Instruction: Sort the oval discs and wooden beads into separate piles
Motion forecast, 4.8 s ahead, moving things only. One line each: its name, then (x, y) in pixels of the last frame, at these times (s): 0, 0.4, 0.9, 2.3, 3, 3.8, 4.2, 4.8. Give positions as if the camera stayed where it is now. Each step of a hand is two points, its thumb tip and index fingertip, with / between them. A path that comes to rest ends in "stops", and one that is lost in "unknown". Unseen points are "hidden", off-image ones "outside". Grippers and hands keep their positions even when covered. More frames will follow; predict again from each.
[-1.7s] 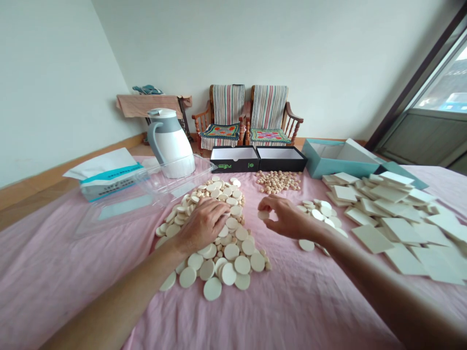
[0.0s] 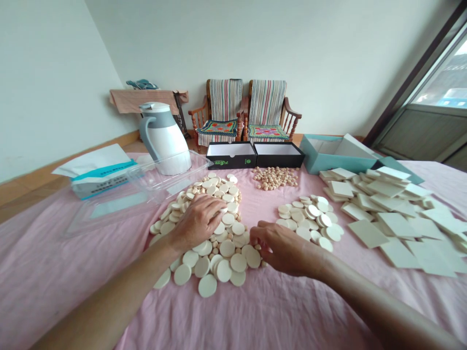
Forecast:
cream wooden disc: (253, 258) (253, 258) (253, 258) (294, 215) hidden hidden hidden hidden
small wooden bead: (258, 247) (271, 182) hidden hidden hidden hidden hidden hidden
small wooden bead: hidden hidden hidden (259, 256) (263, 236) hidden hidden hidden
right hand: (266, 250)/(255, 251) (276, 187)/(270, 186) (271, 266)/(266, 262) (296, 217)/(289, 212) (270, 239)/(261, 238) (256, 266)/(261, 265) (267, 201)/(265, 193) (258, 223)/(253, 219)

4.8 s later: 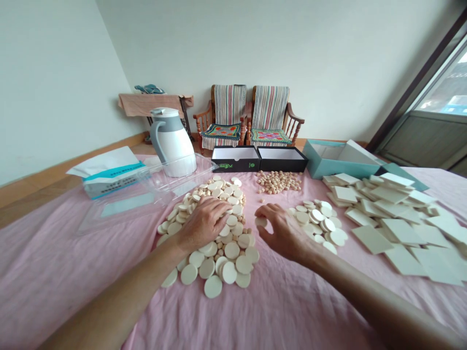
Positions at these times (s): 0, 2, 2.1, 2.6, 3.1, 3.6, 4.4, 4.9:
small wooden bead: hidden hidden hidden (244, 198) (254, 196) hidden hidden hidden
small wooden bead: hidden hidden hidden hidden hidden hidden (243, 205) (279, 173)
right hand: (263, 226)/(258, 222) (242, 186)/(238, 178) (249, 194)/(244, 186) (248, 197)/(245, 194) (255, 198)/(253, 194) (253, 214)/(250, 214) (249, 206)/(242, 205) (285, 178)/(277, 176)

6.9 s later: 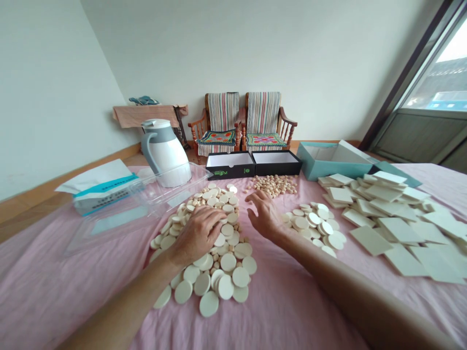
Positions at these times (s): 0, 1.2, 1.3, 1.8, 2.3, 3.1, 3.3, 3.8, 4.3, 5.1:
heap of mixed discs and beads: (208, 244) (208, 244) (208, 244) (208, 244) (208, 244) (208, 244) (208, 244) (210, 237) (211, 232) (210, 231)
cream wooden disc: hidden (274, 199) (274, 199) (270, 199) (314, 207) hidden hidden hidden hidden hidden
left hand: (222, 223)/(229, 219) (220, 221)/(226, 215) (220, 221)/(227, 216) (220, 220)/(226, 214) (222, 219)/(228, 212) (306, 205)/(310, 203) (287, 194)/(289, 196) (247, 326)/(259, 263) (254, 262)/(263, 247) (216, 309)/(236, 265)
right hand: (251, 212)/(244, 206) (286, 193)/(284, 188) (291, 198)/(289, 193) (274, 203)/(273, 199) (314, 214)/(311, 209) (327, 200)/(322, 201) (324, 200)/(319, 201) (306, 210)/(301, 213) (300, 214)/(297, 217) (293, 218)/(289, 220)

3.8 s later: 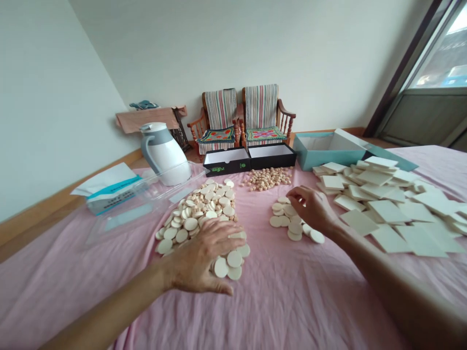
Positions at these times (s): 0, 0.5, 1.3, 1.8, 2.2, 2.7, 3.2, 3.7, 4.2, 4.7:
heap of mixed discs and beads: (204, 226) (207, 222) (206, 222) (207, 223) (208, 223) (210, 221) (213, 220) (209, 218) (211, 218) (214, 219)
left hand: (235, 295)/(247, 245) (245, 246)/(253, 233) (211, 285)/(229, 249) (221, 226)/(231, 209) (175, 288)/(184, 266) (188, 267)/(195, 243) (175, 219)/(185, 210) (136, 221)/(153, 210) (135, 222)/(154, 213) (161, 247)/(168, 222)
right hand: (294, 198)/(290, 201) (288, 202)/(286, 205) (282, 206)/(279, 208) (281, 205)/(278, 207) (277, 209)/(274, 211) (275, 210)/(272, 212) (254, 222)/(249, 222) (164, 267)/(162, 258) (194, 233)/(193, 232) (243, 227)/(238, 227)

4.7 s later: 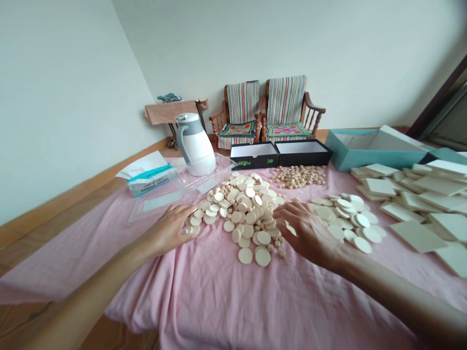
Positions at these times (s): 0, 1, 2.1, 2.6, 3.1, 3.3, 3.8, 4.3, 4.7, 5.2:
clear plastic clamshell container: (179, 188) (179, 188) (157, 184) (149, 192) (149, 197) stops
heap of mixed discs and beads: (242, 214) (242, 214) (242, 214) (242, 214) (242, 214) (242, 214) (248, 208) stops
cream wooden disc: hidden (186, 239) (186, 239) (186, 239) (187, 237) (209, 213) hidden hidden hidden hidden
left hand: (195, 232)/(200, 209) (212, 205)/(215, 200) (162, 201)/(154, 206) (176, 210)/(172, 205) (190, 238)/(192, 236) (209, 218)/(212, 214) (301, 246)/(297, 226) (303, 225)/(307, 214) (304, 218)/(314, 205) (302, 209)/(303, 212)
right hand: (280, 223)/(274, 223) (295, 224)/(289, 230) (294, 226)/(288, 230) (294, 226)/(287, 229) (294, 226)/(288, 230) (294, 226)/(288, 229) (311, 213)/(301, 212) (312, 219)/(307, 210) (313, 214)/(314, 208) (313, 214)/(312, 211)

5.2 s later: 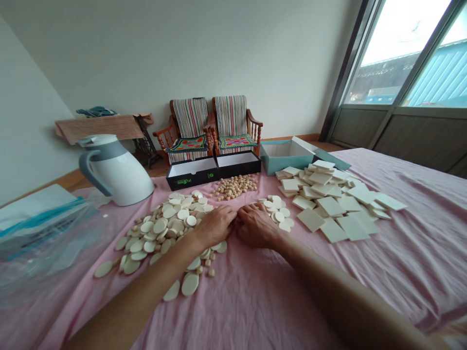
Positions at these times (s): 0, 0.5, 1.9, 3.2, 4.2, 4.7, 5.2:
left hand: (232, 223)/(234, 225) (226, 230)/(225, 234) (215, 224)/(224, 221) (175, 230)/(182, 223) (179, 232)/(186, 227) stops
right hand: (241, 225)/(241, 222) (242, 216)/(243, 215) (231, 233)/(226, 229) (242, 206)/(236, 200) (255, 205)/(249, 204) (267, 196)/(263, 189) (262, 197)/(259, 194)

